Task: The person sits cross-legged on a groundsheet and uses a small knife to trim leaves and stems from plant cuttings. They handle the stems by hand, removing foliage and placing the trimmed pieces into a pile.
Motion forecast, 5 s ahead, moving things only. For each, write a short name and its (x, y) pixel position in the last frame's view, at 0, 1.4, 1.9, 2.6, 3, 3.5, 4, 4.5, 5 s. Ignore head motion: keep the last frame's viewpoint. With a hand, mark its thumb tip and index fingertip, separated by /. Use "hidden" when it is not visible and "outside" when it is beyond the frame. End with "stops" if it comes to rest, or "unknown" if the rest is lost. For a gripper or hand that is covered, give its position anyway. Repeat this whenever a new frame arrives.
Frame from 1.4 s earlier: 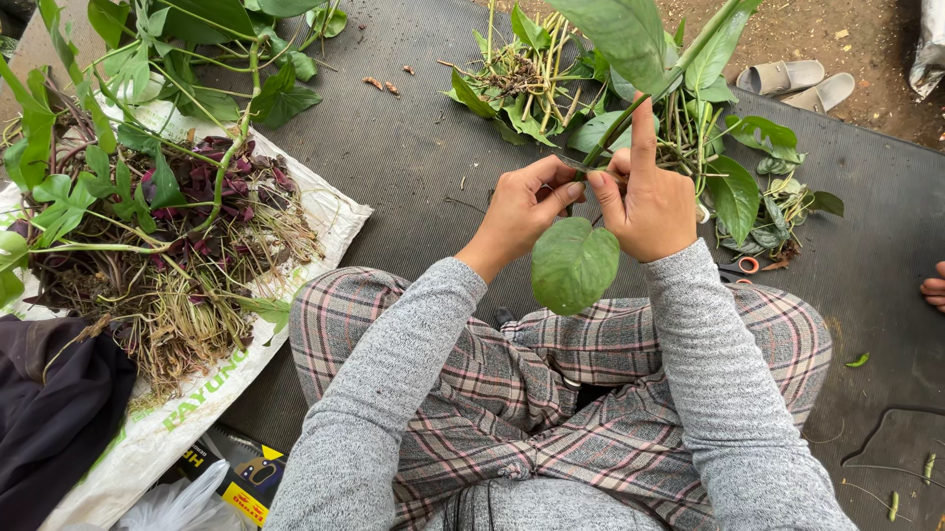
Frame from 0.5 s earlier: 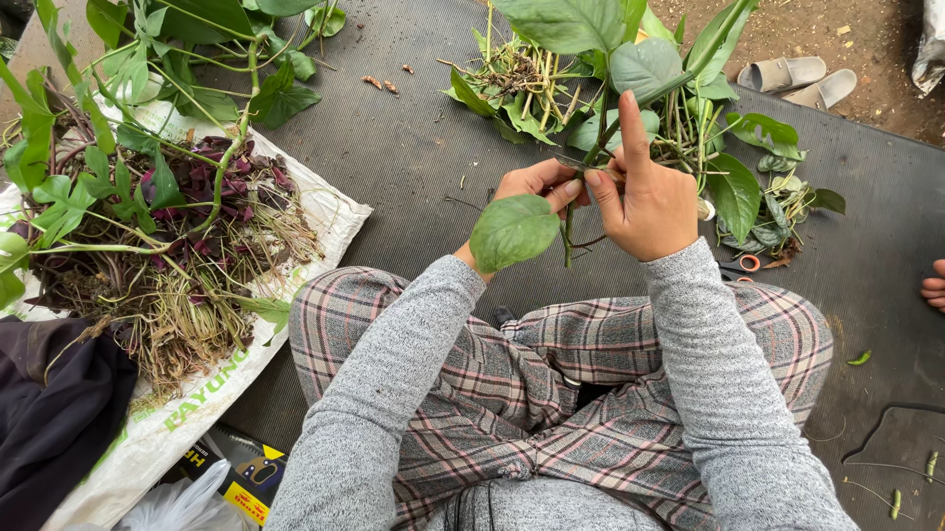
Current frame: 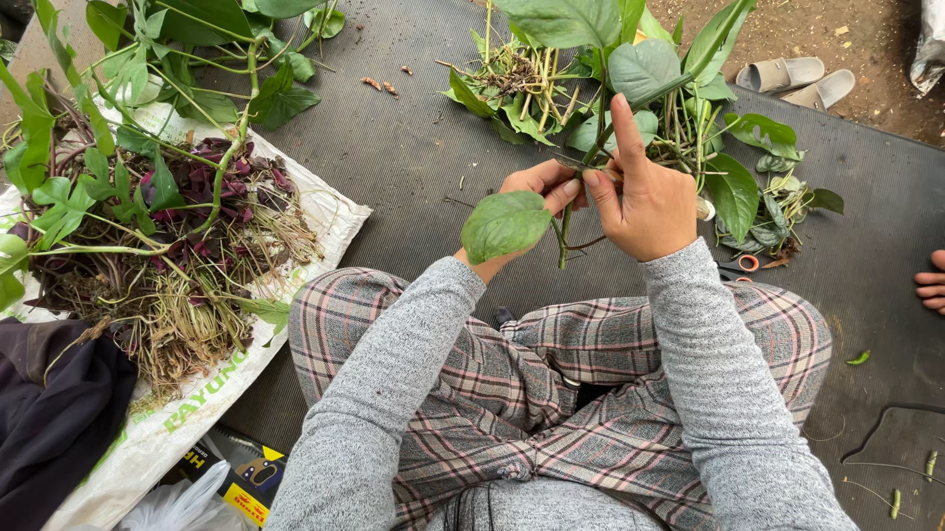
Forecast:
long vine cutting with several leaves: (632, 106) (640, 99) (643, 102) (644, 104) (644, 100) (650, 101) (654, 99) (659, 85) (667, 88)
short stem cutting with one round leaf: (548, 221) (543, 208) (542, 202) (543, 199) (540, 198) (537, 205) (562, 239) (591, 243) (587, 240)
right hand: (590, 172)/(628, 97) (593, 170)/(615, 100) (593, 170)/(613, 103) (595, 171)/(612, 104) (595, 172)/(609, 107) (598, 172)/(641, 94) (599, 174)/(652, 97) (597, 172)/(684, 97) (600, 170)/(688, 95)

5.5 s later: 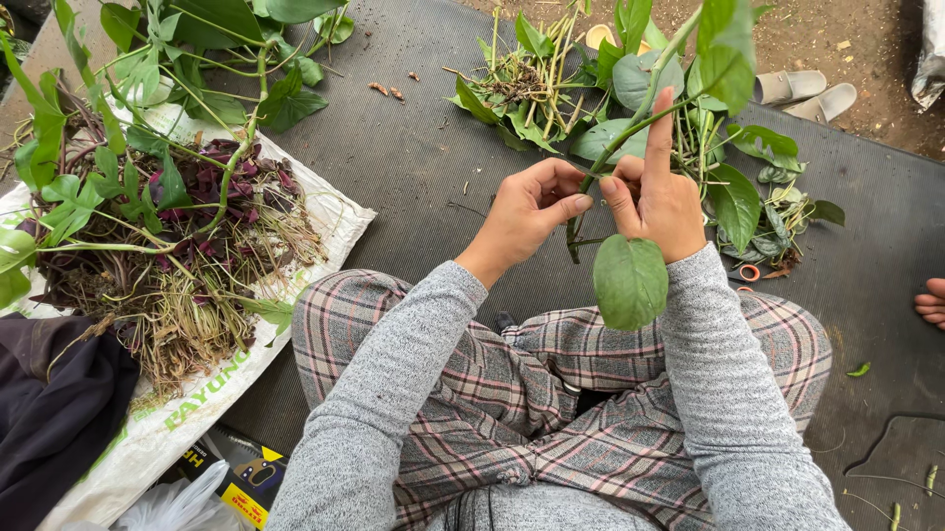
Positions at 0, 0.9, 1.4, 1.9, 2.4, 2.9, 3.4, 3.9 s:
long vine cutting with several leaves: (659, 81) (662, 84) (647, 111) stops
short stem cutting with one round leaf: (602, 248) (592, 245) (553, 233) (549, 224) (547, 220) (548, 217) stops
right hand: (603, 177)/(681, 99) (596, 175)/(666, 95) (594, 176)/(675, 99) (596, 176)/(641, 127) (594, 177)/(623, 153) (594, 175)/(627, 147) (596, 173)/(630, 136) (595, 178)/(629, 140)

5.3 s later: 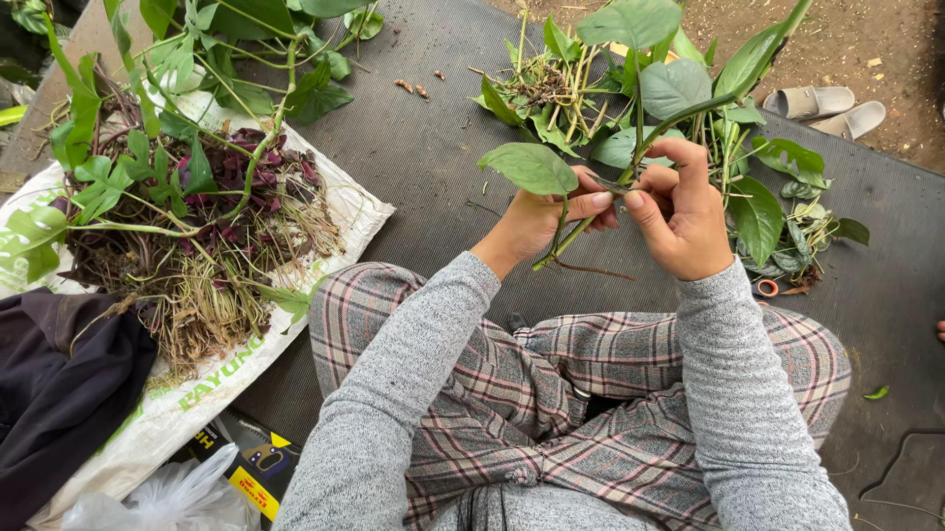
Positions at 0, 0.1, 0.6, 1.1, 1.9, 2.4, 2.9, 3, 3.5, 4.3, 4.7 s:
long vine cutting with several leaves: (676, 117) (680, 115) (683, 121) (679, 125) (680, 126) (683, 128) (684, 127) (684, 127) (696, 119) (686, 122) (684, 125)
short stem cutting with one round leaf: (563, 201) (560, 202) (563, 240) (558, 216) (588, 260) (557, 223) (553, 224) (562, 244) (611, 263) (607, 257) (544, 227)

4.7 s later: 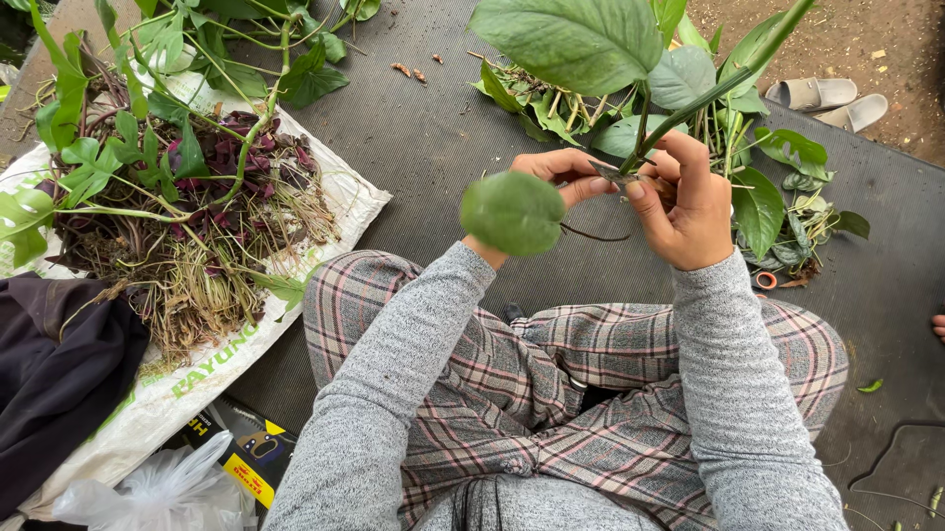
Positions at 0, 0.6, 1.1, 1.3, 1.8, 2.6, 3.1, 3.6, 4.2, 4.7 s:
small dark-bladed knife: (608, 173) (613, 170) (620, 168) (620, 167) hidden hidden hidden hidden (673, 161) (654, 173)
long vine cutting with several leaves: (685, 112) (685, 104) (685, 101) (682, 101) (674, 96) (680, 115) (667, 117) (671, 96) (703, 110) (703, 110)
short stem cutting with one round leaf: (540, 215) (588, 249) (572, 232) (569, 224) (589, 202) (534, 158) (512, 149) (513, 144) (526, 145) (545, 145)
left hand: (605, 187)/(608, 177) (606, 189)/(609, 177) (602, 180)/(612, 165) (601, 178)/(608, 163) (599, 174)/(603, 162) (559, 136)/(562, 131) (524, 124)/(535, 122) (521, 122)/(532, 118) (544, 127)/(547, 113) (560, 143)/(568, 127)
right hand: (631, 179)/(662, 135) (634, 177)/(659, 131) (633, 173)/(658, 129) (631, 170)/(658, 127) (622, 163)/(647, 125) (700, 148)/(698, 155) (653, 182)/(678, 168) (676, 154)/(690, 153) (641, 165)/(639, 160) (614, 163)/(618, 163)

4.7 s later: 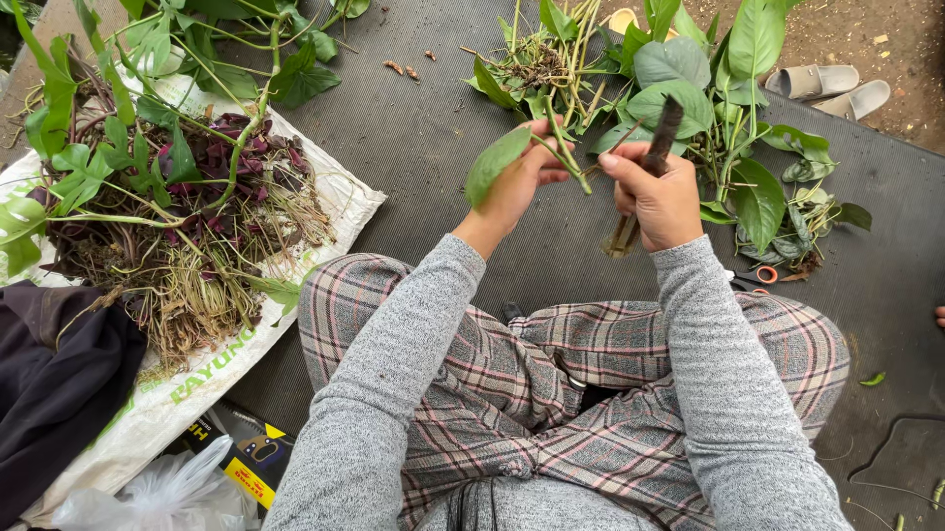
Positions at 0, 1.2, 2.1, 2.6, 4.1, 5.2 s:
small dark-bladed knife: (650, 170) (593, 149) (590, 138) (590, 138) (595, 132) (599, 127)
left hand: (554, 141)/(563, 124) (569, 154)/(569, 147) (571, 154)/(569, 141) stops
right hand: (609, 161)/(613, 160) (609, 157)/(619, 111) (604, 149)/(604, 132) (605, 147)/(605, 131) (609, 141)/(609, 124) (614, 140)/(616, 109)

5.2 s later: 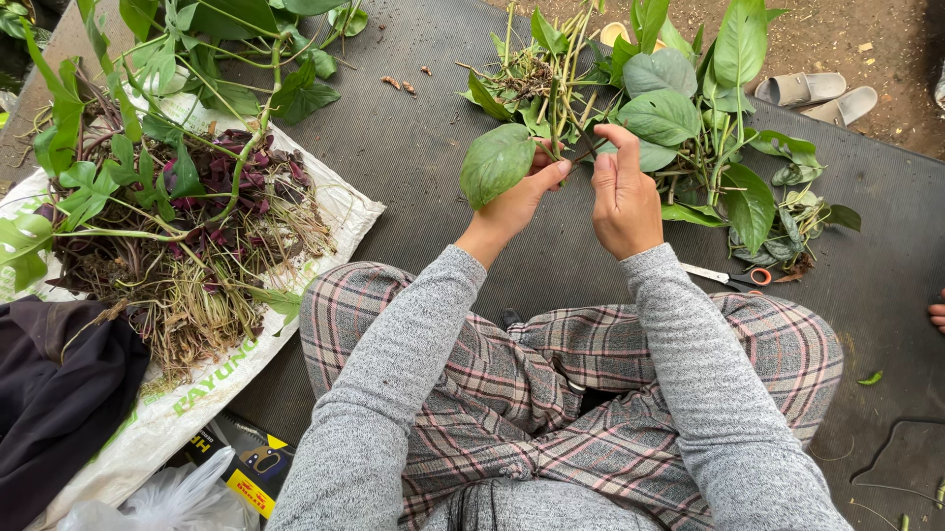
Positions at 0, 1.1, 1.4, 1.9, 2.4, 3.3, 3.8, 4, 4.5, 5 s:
small dark-bladed knife: (589, 145) (578, 155) (578, 153) (579, 156) (578, 154) (580, 156) stops
right hand: (603, 157)/(605, 128) (593, 162)/(592, 147) (593, 161)/(594, 148) (593, 161)/(595, 150) (593, 159)/(597, 147) (594, 164)/(595, 149) (594, 164)/(592, 148) (594, 164)/(594, 149) (592, 164)/(597, 156) (594, 165)/(601, 163)

